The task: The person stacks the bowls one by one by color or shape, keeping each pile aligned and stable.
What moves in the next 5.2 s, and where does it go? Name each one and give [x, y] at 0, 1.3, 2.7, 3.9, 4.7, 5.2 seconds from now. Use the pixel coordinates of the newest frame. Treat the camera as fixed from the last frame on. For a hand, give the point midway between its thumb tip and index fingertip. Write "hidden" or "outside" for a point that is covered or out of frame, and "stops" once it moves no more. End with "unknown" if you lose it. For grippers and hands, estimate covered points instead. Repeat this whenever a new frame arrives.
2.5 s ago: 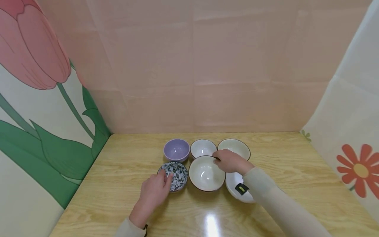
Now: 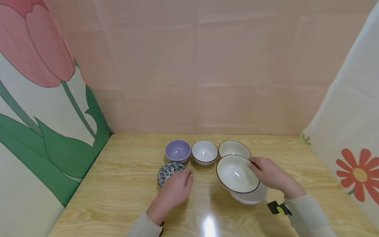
wide cream bowl with brown rim: [237, 174] [243, 176] [245, 178] [243, 181] stops
left hand: [202, 175] [226, 172] [235, 175] [238, 179] [236, 176] [234, 175]
right hand: [256, 166] [261, 167] [265, 169] [264, 171] stops

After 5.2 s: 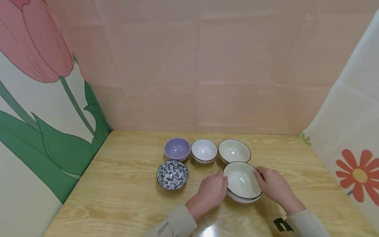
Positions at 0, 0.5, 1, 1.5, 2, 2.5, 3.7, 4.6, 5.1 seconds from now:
right hand: [263, 171] [265, 171] [265, 172] [265, 173] [265, 172] [265, 172] [264, 167] [257, 151] [254, 153]

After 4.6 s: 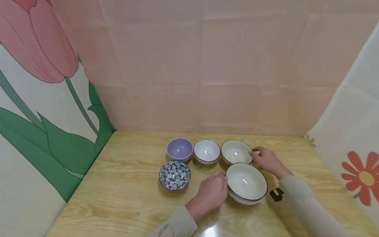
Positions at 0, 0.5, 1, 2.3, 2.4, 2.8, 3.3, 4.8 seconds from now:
deep cream bowl with brown rim: [237, 153] [237, 153] [237, 152] [238, 152] [238, 152] [240, 153] [242, 152] [252, 148]
right hand: [260, 152] [258, 154] [258, 154] [259, 151] [259, 151] [261, 151] [264, 151] [274, 144]

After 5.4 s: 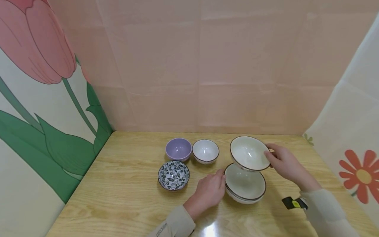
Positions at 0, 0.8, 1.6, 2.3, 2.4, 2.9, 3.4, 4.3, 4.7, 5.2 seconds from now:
deep cream bowl with brown rim: [250, 154] [251, 166] [247, 173] [247, 177] stops
right hand: [272, 148] [272, 160] [269, 165] [267, 166] stops

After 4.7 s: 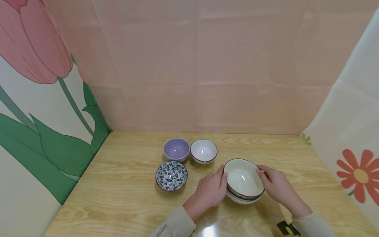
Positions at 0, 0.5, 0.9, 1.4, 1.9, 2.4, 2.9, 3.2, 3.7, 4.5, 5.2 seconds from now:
right hand: [266, 168] [266, 169] [266, 169] [266, 168] [266, 168] [266, 169] [266, 169] [266, 170] [266, 169] [268, 165] [248, 173]

